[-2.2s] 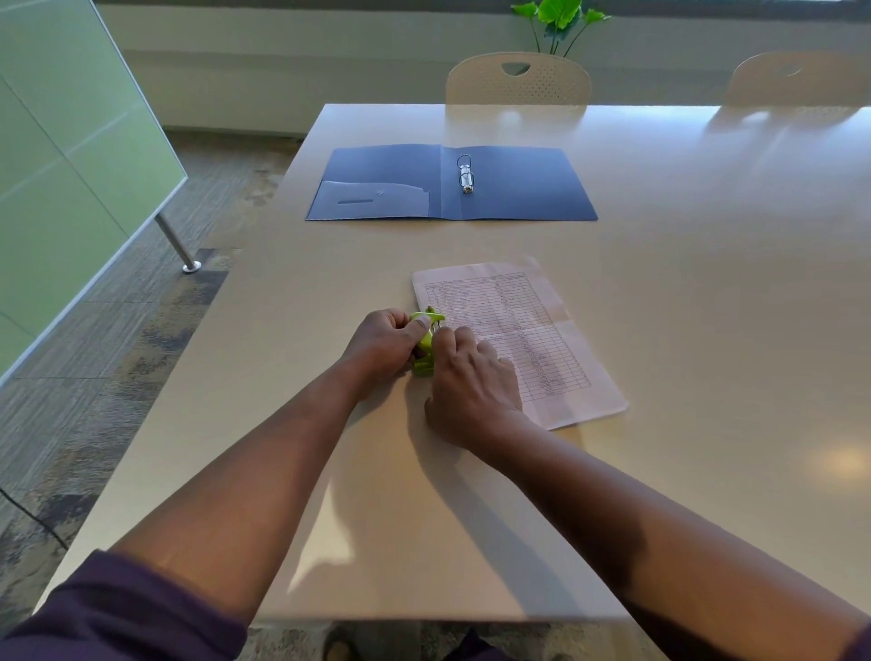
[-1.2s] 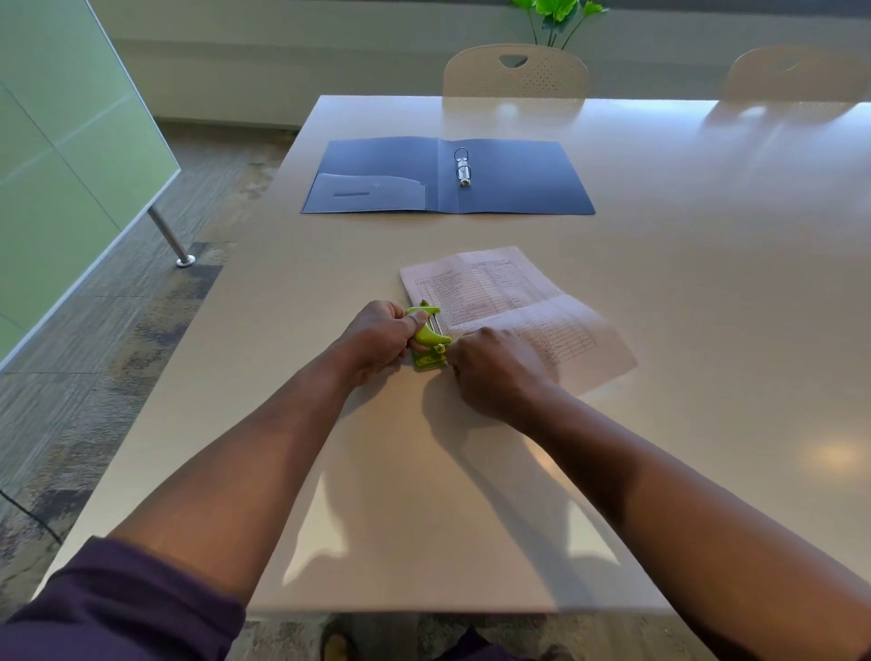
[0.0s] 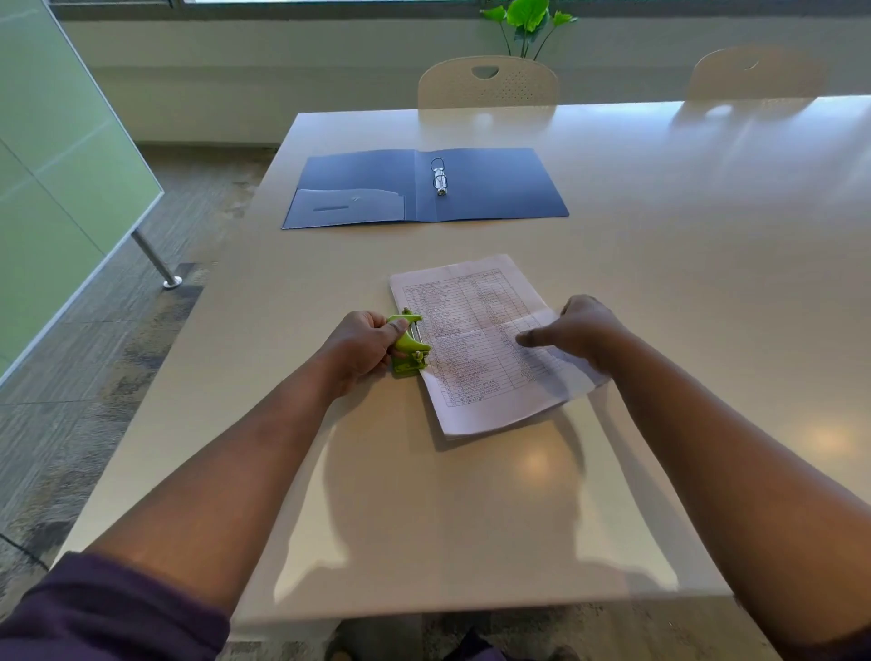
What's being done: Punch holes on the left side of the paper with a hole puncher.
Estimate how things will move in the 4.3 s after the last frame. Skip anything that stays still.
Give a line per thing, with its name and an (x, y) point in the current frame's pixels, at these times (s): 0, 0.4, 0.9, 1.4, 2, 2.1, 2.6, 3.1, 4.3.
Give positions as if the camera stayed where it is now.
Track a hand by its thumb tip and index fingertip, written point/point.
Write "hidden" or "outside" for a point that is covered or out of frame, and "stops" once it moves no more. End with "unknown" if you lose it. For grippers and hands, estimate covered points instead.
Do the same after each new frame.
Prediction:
left hand: (403, 317)/(400, 338) (403, 319)/(400, 338) (398, 317)/(400, 335) (397, 317)/(405, 335) (403, 324)/(405, 337) (406, 310)/(383, 308) (417, 279)/(414, 280) (407, 290)/(406, 299) (419, 313)/(393, 314)
right hand: (515, 341)/(556, 332) (530, 330)/(531, 326) (540, 344)/(530, 329) (532, 340)/(529, 327) (530, 345)/(530, 332) (529, 344)/(529, 331) (527, 352)/(523, 341) (524, 347)/(523, 335) (533, 348)/(528, 337)

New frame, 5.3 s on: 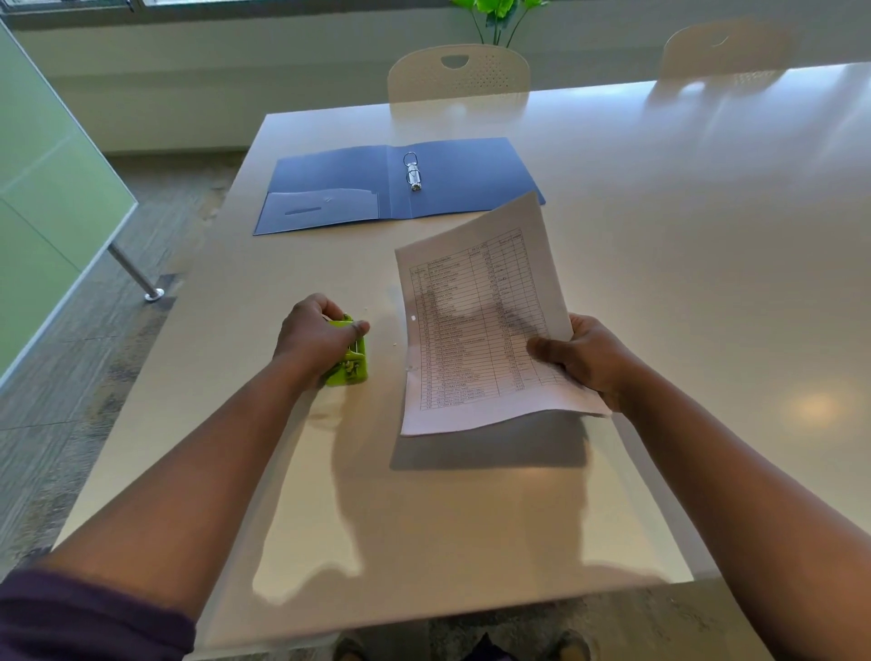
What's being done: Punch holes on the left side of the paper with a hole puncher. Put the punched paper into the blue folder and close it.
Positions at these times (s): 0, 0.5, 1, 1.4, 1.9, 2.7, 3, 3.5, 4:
green hole puncher: (348, 354) (348, 350) (342, 338) (269, 351) (207, 365) (181, 390) stops
stack of printed paper: (487, 324) (488, 322) (490, 318) (477, 318) (460, 319) (572, 314) (622, 326) (658, 328) (652, 331)
left hand: (368, 322)/(341, 320) (369, 344)/(334, 320) (364, 356)/(330, 327) (289, 368)/(248, 341) (231, 384)/(192, 360) (500, 323)/(499, 317) (591, 317)/(587, 305) (655, 311)/(649, 274) (667, 323)/(650, 319)
right hand: (528, 343)/(522, 329) (526, 338)/(521, 324) (526, 339)/(521, 322) (506, 339)/(502, 321) (478, 342)/(472, 327) (623, 325)/(613, 304) (710, 326)/(706, 312) (762, 306)/(774, 291) (768, 309)/(792, 292)

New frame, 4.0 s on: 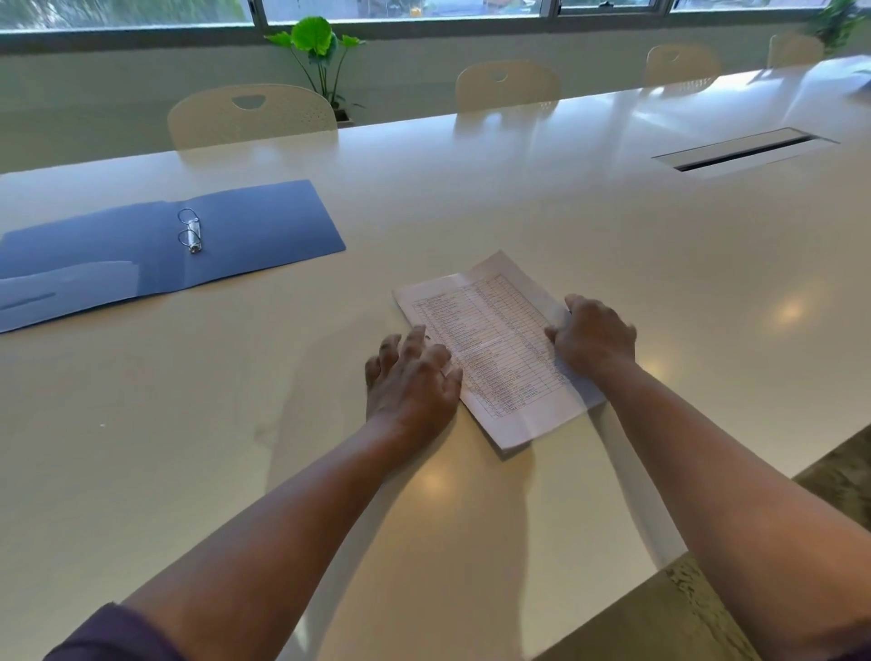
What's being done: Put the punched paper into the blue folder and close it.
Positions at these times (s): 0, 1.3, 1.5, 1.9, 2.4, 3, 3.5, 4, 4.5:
stack of printed paper: (498, 346) (520, 339) (523, 341) (538, 329) stops
blue ring binder folder: (161, 247) (161, 247) (161, 247) (161, 247) (161, 247) (161, 247) (158, 247) (158, 286) (162, 344)
left hand: (458, 368)/(448, 362) (451, 389)/(444, 346) (447, 398)/(438, 357) (353, 395)/(355, 374) (158, 389)/(148, 366) (167, 312)/(144, 286) (171, 301)/(154, 276) (154, 358)/(155, 328) (141, 432)/(158, 391)
right hand: (550, 330)/(566, 310) (470, 353)/(468, 328) (472, 353)/(469, 329) (451, 345)/(445, 323) (266, 367)/(283, 336) (223, 298)/(240, 260) (220, 287)/(246, 257) (237, 338)/(261, 302) (262, 392)/(283, 359)

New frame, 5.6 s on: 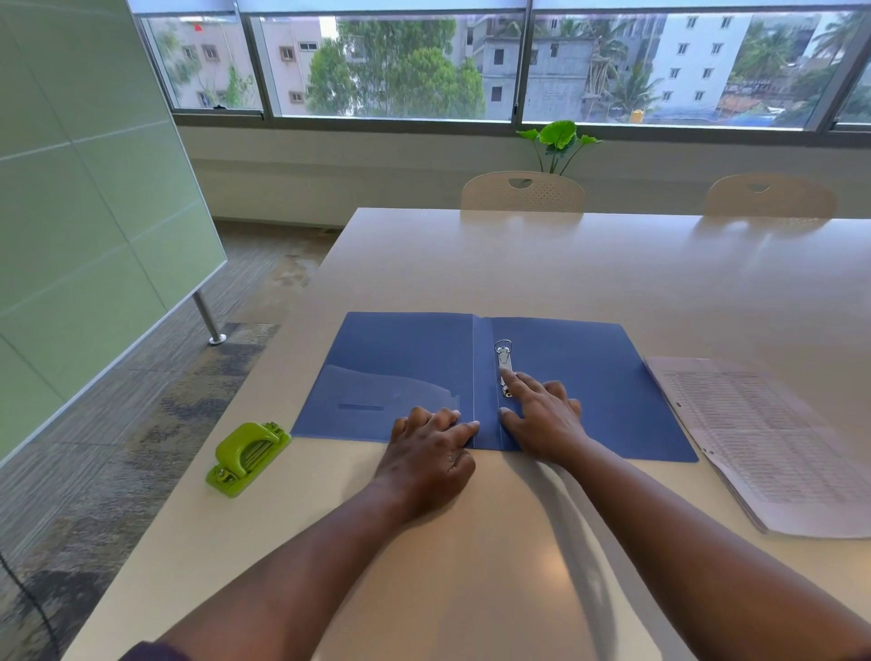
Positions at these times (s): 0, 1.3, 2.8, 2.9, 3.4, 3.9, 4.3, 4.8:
stack of printed paper: (762, 436) (762, 436) (762, 436) (762, 436) (762, 436) (762, 436) (762, 436) (740, 450)
blue ring binder folder: (485, 382) (493, 393) (483, 468) (483, 467) (484, 454) stops
left hand: (464, 447)/(469, 419) (336, 372)/(340, 378) (510, 463)/(505, 435) (508, 463)/(504, 437) (533, 460)/(518, 452) (740, 466)/(725, 428) (747, 469)/(718, 429) (748, 470)/(718, 428)
right hand: (502, 406)/(506, 364) (512, 419)/(516, 377) (521, 458)/(528, 437) (522, 458)/(528, 439) (555, 460)/(543, 444) (791, 438)/(799, 433) (818, 450)/outside (806, 455)/(855, 466)

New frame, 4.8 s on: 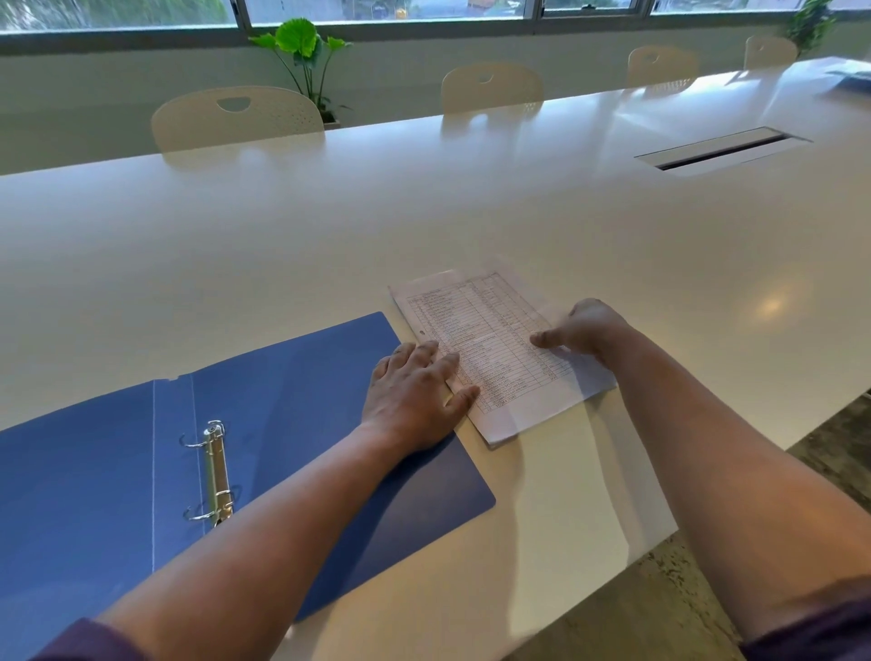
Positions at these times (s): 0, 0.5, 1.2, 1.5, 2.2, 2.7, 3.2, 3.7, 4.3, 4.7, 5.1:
stack of printed paper: (498, 346) (502, 341) (443, 286) (346, 333) (272, 426) (281, 425) (289, 419) (289, 424) (286, 439) (285, 443) (286, 453)
left hand: (475, 385)/(453, 348) (475, 385)/(453, 348) (361, 324)/(371, 324) (280, 377)/(289, 356) (187, 439)/(192, 429) (179, 413)/(182, 414) (198, 420)/(197, 424) (200, 440)/(185, 443) (218, 481)/(214, 474) (217, 485)/(223, 484) (227, 500)/(229, 490)
right hand: (523, 346)/(562, 337) (564, 342)/(561, 336) (524, 293)/(522, 287) (439, 325)/(437, 318) (351, 378)/(338, 367) (359, 375)/(346, 364) (368, 369)/(355, 360) (365, 375)/(357, 361) (363, 388)/(355, 372) (363, 389)/(355, 374) (374, 401)/(364, 385)

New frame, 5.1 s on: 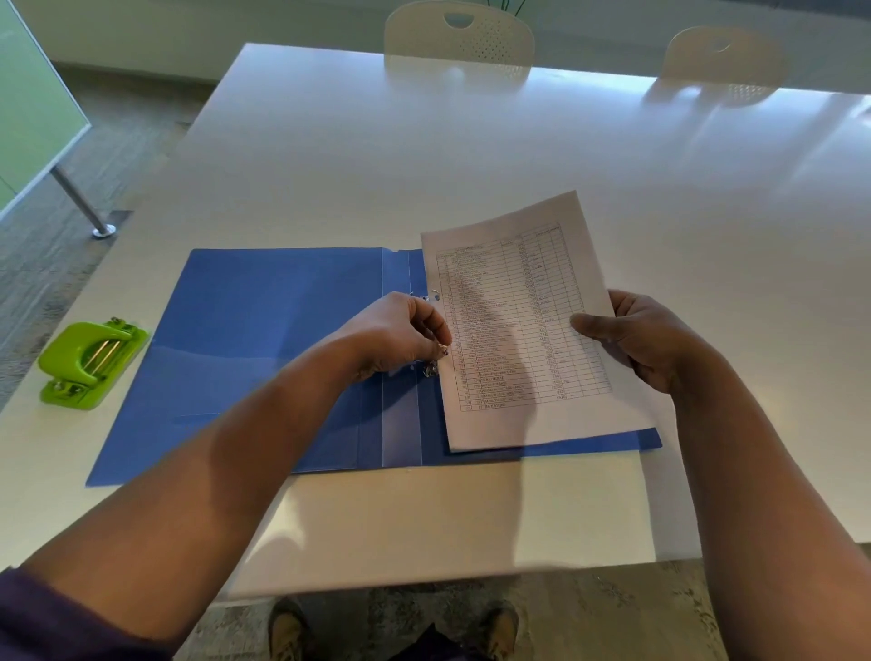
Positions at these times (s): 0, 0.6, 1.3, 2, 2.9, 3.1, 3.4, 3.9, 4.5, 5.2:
stack of printed paper: (524, 330) (519, 346) (519, 338) (519, 338) (519, 338) (519, 338) (519, 338) (519, 338) (517, 230) (486, 202)
blue ring binder folder: (400, 365) (400, 365) (400, 365) (402, 354) (405, 350) (406, 335) (407, 302) (412, 287) stops
left hand: (440, 354)/(445, 347) (437, 362)/(429, 307) (418, 371)/(409, 367) (416, 366)/(420, 363) (444, 361)/(441, 314) (447, 332)/(440, 292) (454, 287)/(444, 263) (477, 286)/(448, 251) (478, 285)/(448, 248) (443, 215)/(454, 226)
right hand: (577, 322)/(566, 307) (557, 330)/(589, 307) (442, 356)/(450, 369) (445, 362)/(447, 371) (451, 347)/(447, 348) (476, 321)/(480, 301) (536, 306)/(575, 287) (560, 294)/(597, 294) (599, 245)/(595, 251) (504, 254)/(523, 261)

